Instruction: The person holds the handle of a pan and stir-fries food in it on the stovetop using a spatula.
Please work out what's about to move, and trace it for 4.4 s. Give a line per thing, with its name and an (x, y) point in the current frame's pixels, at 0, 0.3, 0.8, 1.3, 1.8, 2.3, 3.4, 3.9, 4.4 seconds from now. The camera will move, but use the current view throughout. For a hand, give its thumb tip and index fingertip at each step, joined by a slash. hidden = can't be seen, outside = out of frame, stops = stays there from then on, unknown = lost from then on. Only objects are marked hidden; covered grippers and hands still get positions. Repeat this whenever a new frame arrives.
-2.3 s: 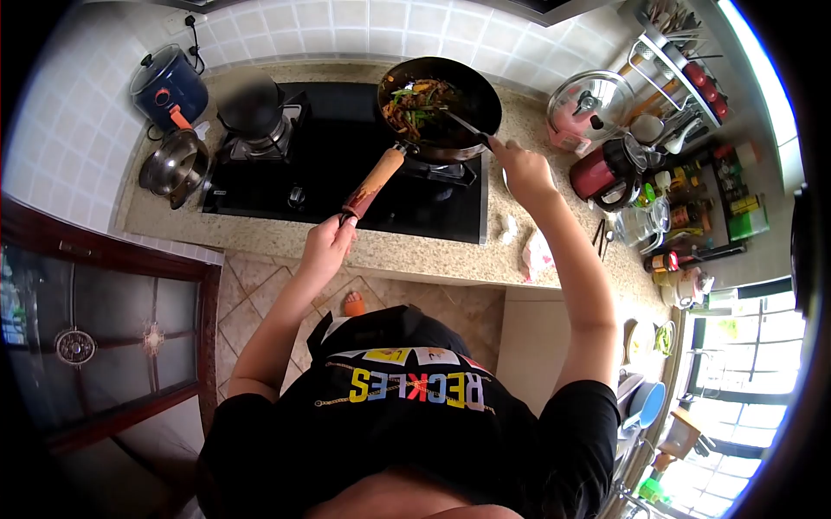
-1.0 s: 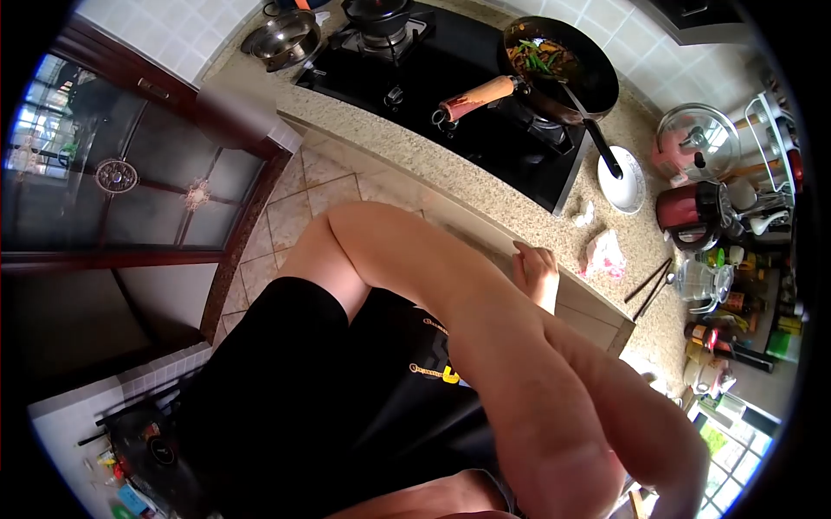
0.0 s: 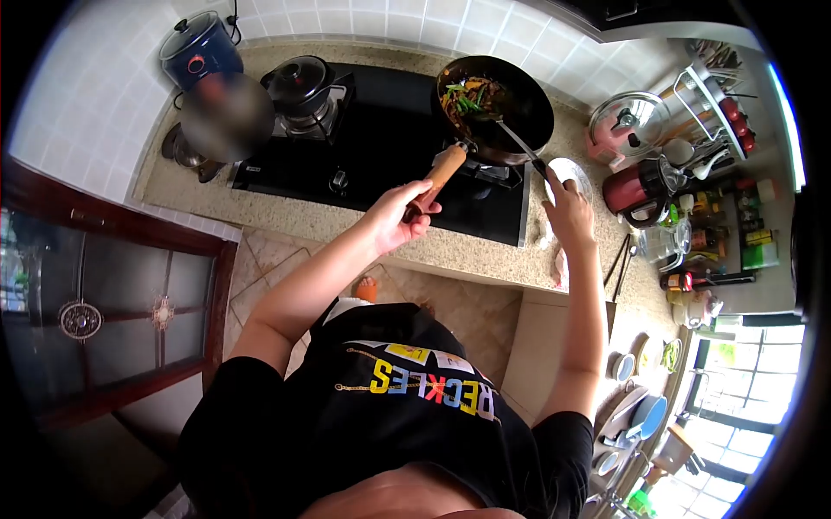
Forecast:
black wok with wooden handle: (493, 110) (481, 101) (473, 92) (478, 91) (487, 92) stops
metal spatula with black handle: (519, 143) (461, 91) (441, 57) (497, 51) (458, 17) (482, 26) (517, 51) (488, 26) (532, 87)
left hand: (426, 183)/(437, 194) (412, 175)/(418, 185) (420, 176)/(428, 180) (433, 197)/(435, 190) (429, 197)/(431, 191) (430, 192)/(432, 190) (417, 195)/(420, 187) stops
right hand: (549, 203)/(551, 169) (547, 184)/(540, 159) (605, 159)/(578, 142) (587, 101)/(597, 102) (543, 121)/(553, 123) (554, 118)/(560, 118) (601, 152)/(575, 136) (553, 140)/(552, 139) (579, 121)/(587, 130)

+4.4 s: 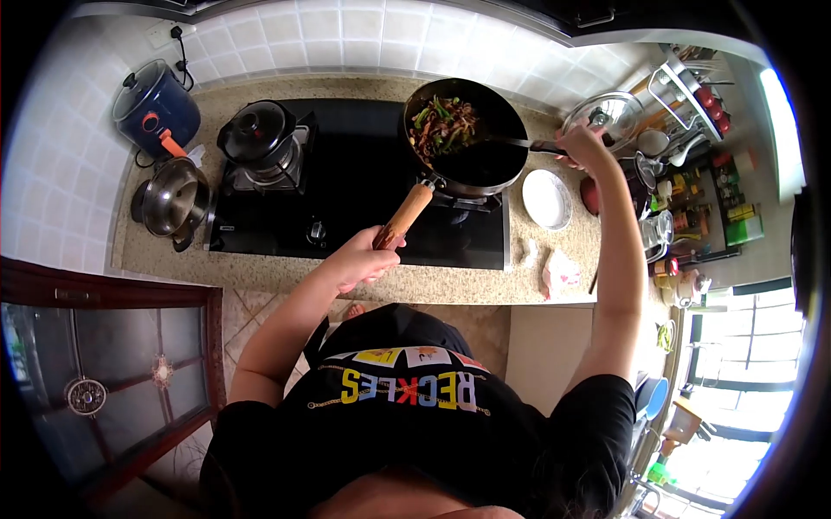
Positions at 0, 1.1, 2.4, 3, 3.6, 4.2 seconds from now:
metal spatula with black handle: (514, 143) (526, 132) (497, 170) (506, 145) (477, 171) (496, 125)
right hand: (555, 141)/(564, 148) (565, 153)/(570, 147) (545, 195)/(538, 191) (540, 145)/(555, 153) (528, 191)/(532, 185) (530, 158)/(528, 148)

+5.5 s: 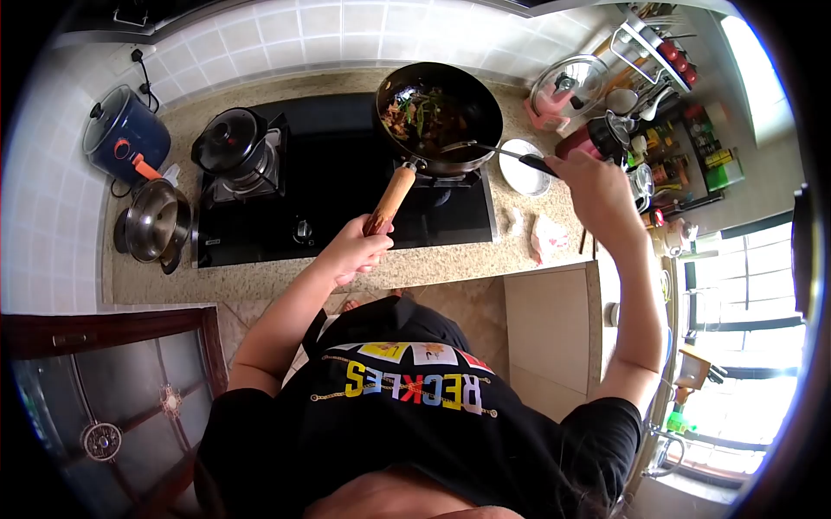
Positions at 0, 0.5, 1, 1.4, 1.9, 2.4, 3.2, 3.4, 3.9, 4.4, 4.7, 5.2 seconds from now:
black wok with wooden handle: (439, 118) (433, 121) (432, 120) (427, 123) (428, 123) (429, 125) (424, 122) (426, 125) (447, 125) (462, 129) stops
metal spatula with black handle: (501, 152) (508, 120) (451, 124) (454, 136) (448, 119) (469, 141) (474, 164) (464, 144) (482, 150) (501, 147) (489, 154) (478, 149)
left hand: (392, 242)/(390, 232) (394, 240)/(391, 230) (388, 249)/(387, 234) (388, 246)/(385, 234) (378, 244)/(378, 231) (378, 242)/(377, 230) (378, 242)/(378, 230) (379, 240)/(378, 231) (373, 228)/(366, 225) stops
right hand: (571, 181)/(549, 166) (541, 116)/(551, 122) (490, 147)/(500, 139) (495, 154)/(494, 154) (493, 153)/(486, 136) (510, 168)/(505, 165) (541, 180)/(517, 169) (509, 184)/(496, 169) (532, 191)/(514, 169) (545, 171)/(542, 166) (535, 177)/(517, 161) (529, 173)/(513, 158)

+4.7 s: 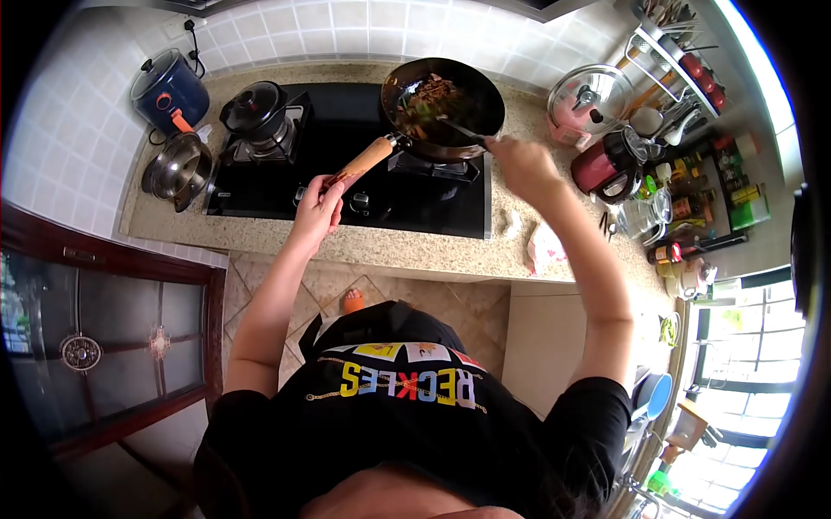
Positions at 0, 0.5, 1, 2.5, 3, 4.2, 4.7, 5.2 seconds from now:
black wok with wooden handle: (443, 109) (441, 108) (434, 105) (422, 99) (419, 98) (413, 98) (408, 92) (408, 93)
metal spatula with black handle: (466, 132) (460, 130) (469, 113) (466, 131) (481, 74) (446, 107) (490, 114) (406, 107)
right hand: (512, 160)/(496, 143) (511, 159)/(496, 143) (517, 138)/(500, 124) (521, 153)/(508, 144) (518, 96)/(517, 84) (484, 131)/(491, 132) (521, 109)/(535, 125) (457, 114)/(463, 114)

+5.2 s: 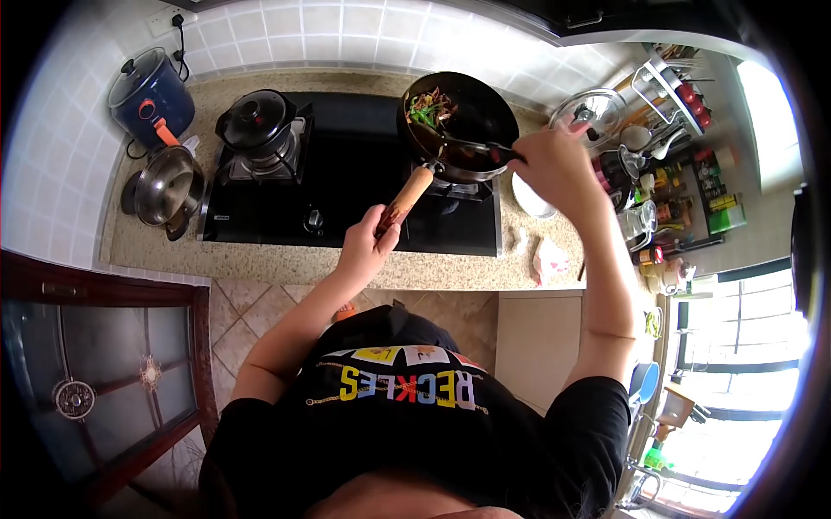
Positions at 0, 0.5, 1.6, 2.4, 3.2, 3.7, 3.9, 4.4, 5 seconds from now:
metal spatula with black handle: (467, 145) (517, 118) (523, 146) (513, 134) (505, 164) (482, 157) (506, 168) (491, 142) (509, 143)
right hand: (521, 160)/(524, 160) (544, 140)/(546, 137) (549, 149)/(559, 146) (540, 144)/(549, 144) (547, 181)/(544, 183) (521, 202)/(515, 181) (573, 207)/(554, 189) (523, 179)/(513, 163) (539, 165)/(542, 167)

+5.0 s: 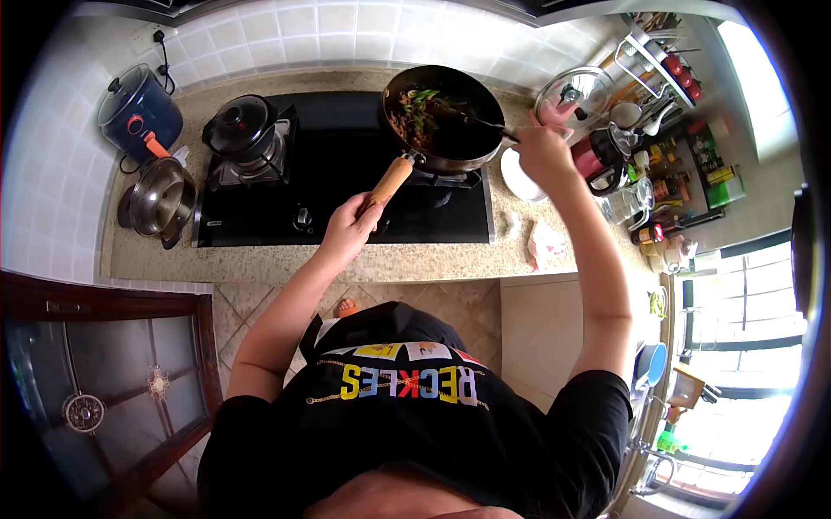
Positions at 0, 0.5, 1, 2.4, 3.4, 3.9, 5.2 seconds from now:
metal spatula with black handle: (487, 125) (463, 117) (461, 139) (461, 125) (468, 121) (459, 139) (507, 104)
right hand: (519, 144)/(523, 146) (505, 126)/(512, 130) (496, 153)/(498, 154) (505, 163)/(499, 148) (509, 165)/(505, 154) (508, 165)/(500, 161) (546, 127)/(542, 125)

